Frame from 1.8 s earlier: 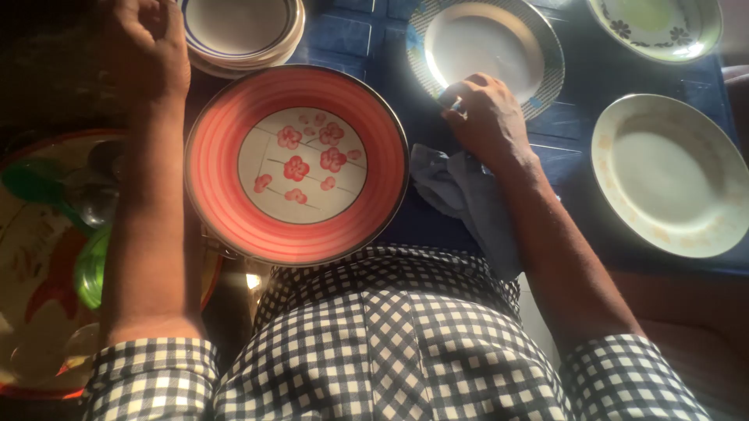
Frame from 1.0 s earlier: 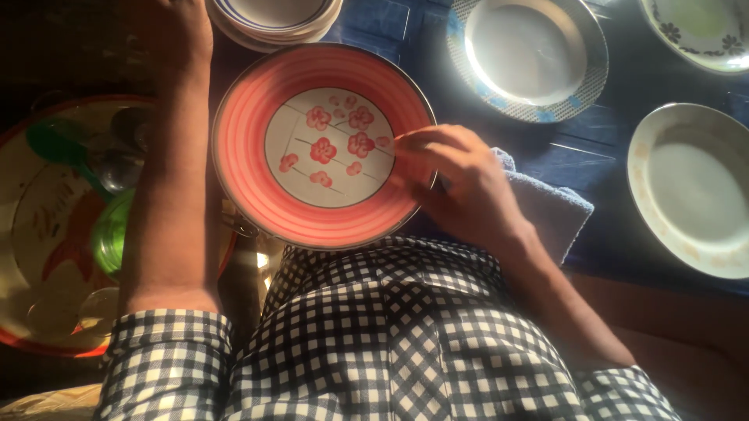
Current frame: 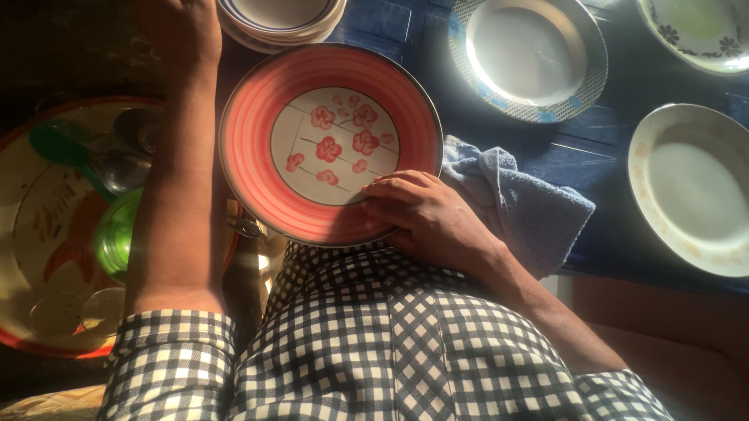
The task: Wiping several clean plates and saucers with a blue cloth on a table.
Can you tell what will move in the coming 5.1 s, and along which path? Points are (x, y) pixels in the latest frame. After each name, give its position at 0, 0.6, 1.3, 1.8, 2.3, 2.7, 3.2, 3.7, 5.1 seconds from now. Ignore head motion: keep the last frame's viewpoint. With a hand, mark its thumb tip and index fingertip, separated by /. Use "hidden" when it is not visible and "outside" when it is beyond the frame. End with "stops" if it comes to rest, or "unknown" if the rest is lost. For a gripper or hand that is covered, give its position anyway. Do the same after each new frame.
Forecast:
small white saucer with blue rim stripes: (279, 5) (279, 5) (279, 5) outside outside outside outside outside (435, 153)
left hand: outside/(197, 10) outside outside outside outside outside outside outside (403, 218)/(361, 113)
right hand: (385, 237)/(364, 214) (371, 138)/(366, 115) (350, 27)/outside (334, 3)/outside outside outside outside (369, 2)/outside (467, 173)/(478, 156)

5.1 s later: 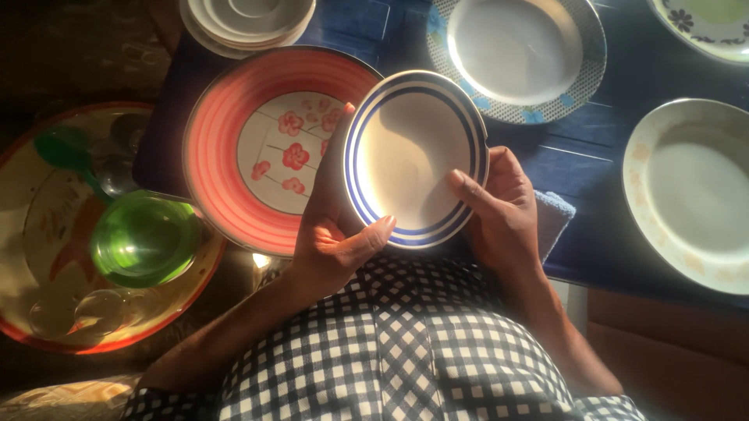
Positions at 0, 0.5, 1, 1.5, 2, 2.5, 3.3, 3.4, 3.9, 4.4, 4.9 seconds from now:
small white saucer with blue rim stripes: (415, 159) (412, 165) (422, 179) (420, 175) (425, 179) (429, 186) (427, 183) (429, 185) stops
left hand: (389, 224)/(343, 118) (382, 229)/(342, 121) (395, 237)/(358, 132) (392, 250)/(350, 135) (403, 242)/(362, 131) (406, 251)/(366, 141) stops
right hand: (458, 175)/(470, 158) (474, 182)/(513, 127) (402, 257)/(431, 128) (424, 327)/(377, 196) (438, 233)/(417, 163) (407, 259)/(390, 183) (421, 237)/(423, 158) (415, 237)/(417, 152) (414, 243)/(396, 186) (420, 212)/(398, 167) (433, 213)/(406, 192)

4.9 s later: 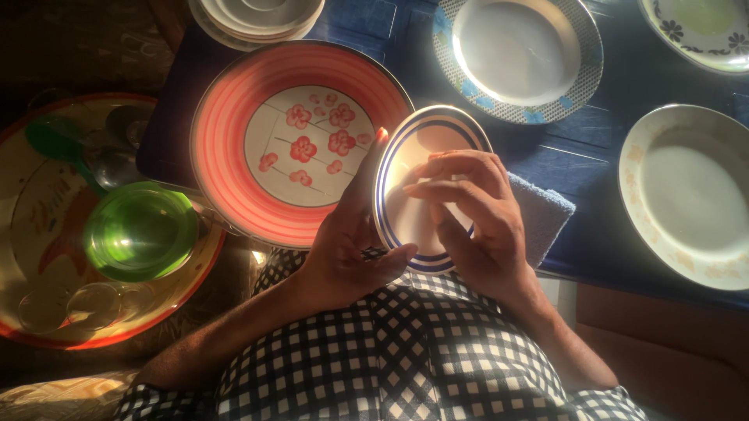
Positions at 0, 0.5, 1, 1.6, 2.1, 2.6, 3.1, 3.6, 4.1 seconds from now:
small white saucer with blue rim stripes: (435, 188) (430, 182) (426, 180) (418, 174) (422, 188) (429, 219) (431, 225) (431, 225) (428, 214)
left hand: (411, 251)/(374, 136) (402, 246)/(362, 131) (397, 246)/(361, 129) (387, 235)/(351, 125) (391, 238)/(365, 129) (382, 249)/(386, 148) (384, 251)/(390, 149) (387, 250)/(392, 154) (381, 250)/(381, 141)
right hand: (437, 212)/(412, 190) (441, 218)/(407, 205) (441, 206)/(451, 193) (494, 166)/(525, 125) (460, 177)/(490, 111) (457, 179)/(465, 155) (462, 164)/(465, 151) (478, 143)/(471, 137) (435, 221)/(397, 193)

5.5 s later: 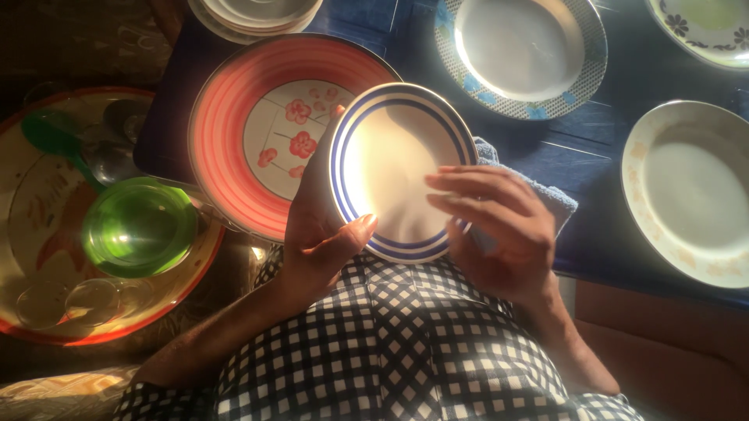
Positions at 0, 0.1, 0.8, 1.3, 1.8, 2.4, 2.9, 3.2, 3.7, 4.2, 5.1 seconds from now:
small white saucer with blue rim stripes: (404, 172) (402, 170) (391, 155) (397, 166) (440, 141) (409, 164) (416, 175) (414, 175) (392, 157) stops
left hand: (369, 225)/(338, 118) (368, 225)/(334, 121) (362, 216)/(319, 116) (369, 229)/(325, 126) (376, 221)/(347, 125) (384, 219)/(392, 188) (397, 236)/(405, 195) (396, 237)/(405, 194) (380, 220)/(383, 187) (381, 219)/(386, 189) (379, 223)/(387, 200)
right hand: (452, 220)/(435, 201) (437, 238)/(421, 199) (420, 260)/(404, 228) (423, 222)/(406, 209) (502, 190)/(488, 134) (479, 173)/(453, 131) (458, 183)/(470, 126) (469, 171)/(467, 126) (448, 197)/(476, 142) (414, 263)/(405, 189) (425, 241)/(415, 201)

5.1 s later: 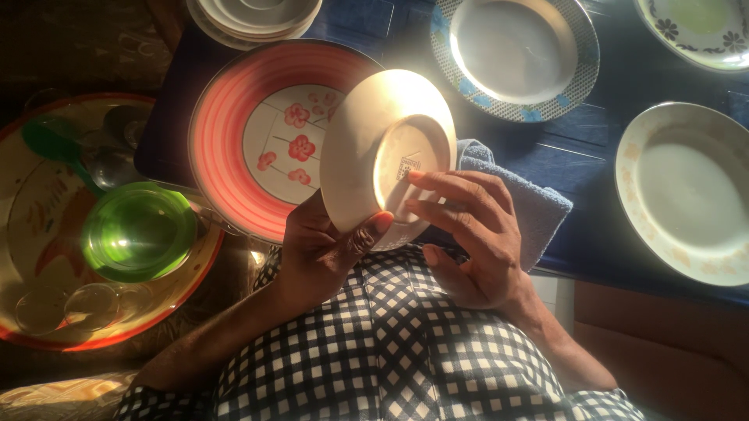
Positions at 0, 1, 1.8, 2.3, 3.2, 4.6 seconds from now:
right hand: (423, 242)/(413, 203) (427, 234)/(421, 202) (421, 239)/(416, 217) (423, 236)/(418, 217) (417, 243)/(411, 218) (428, 225)/(426, 199)

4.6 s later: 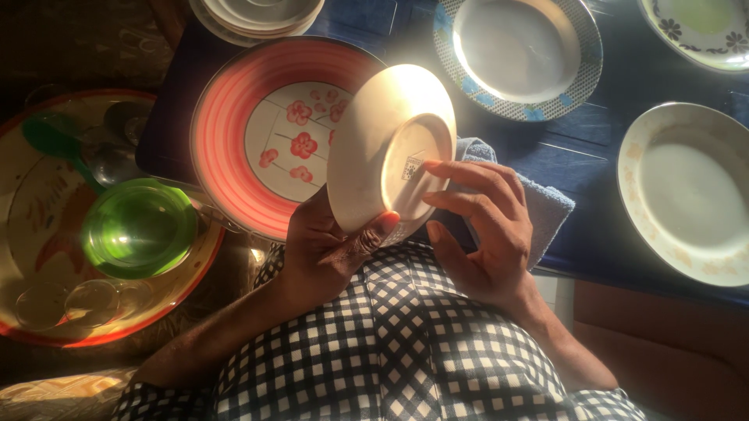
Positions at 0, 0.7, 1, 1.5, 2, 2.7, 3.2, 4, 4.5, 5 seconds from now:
small white saucer with blue rim stripes: (392, 156) (384, 154) (384, 153) (382, 153) (382, 152) (399, 165) (405, 170) (397, 162) stops
left hand: (384, 224)/(390, 192) (375, 218)/(378, 189) (372, 218)/(371, 185) (371, 216)/(369, 177) (374, 216)/(374, 183) (390, 228)/(393, 185) (394, 234)/(400, 190) (385, 225)/(393, 189) stops
right hand: (430, 224)/(429, 198) (437, 213)/(450, 194) (435, 213)/(447, 195) (444, 200)/(439, 184) (448, 201)/(431, 178) (445, 211)/(423, 186) (438, 223)/(413, 196) (430, 232)/(445, 213) (422, 235)/(411, 201) (455, 228)/(446, 216)

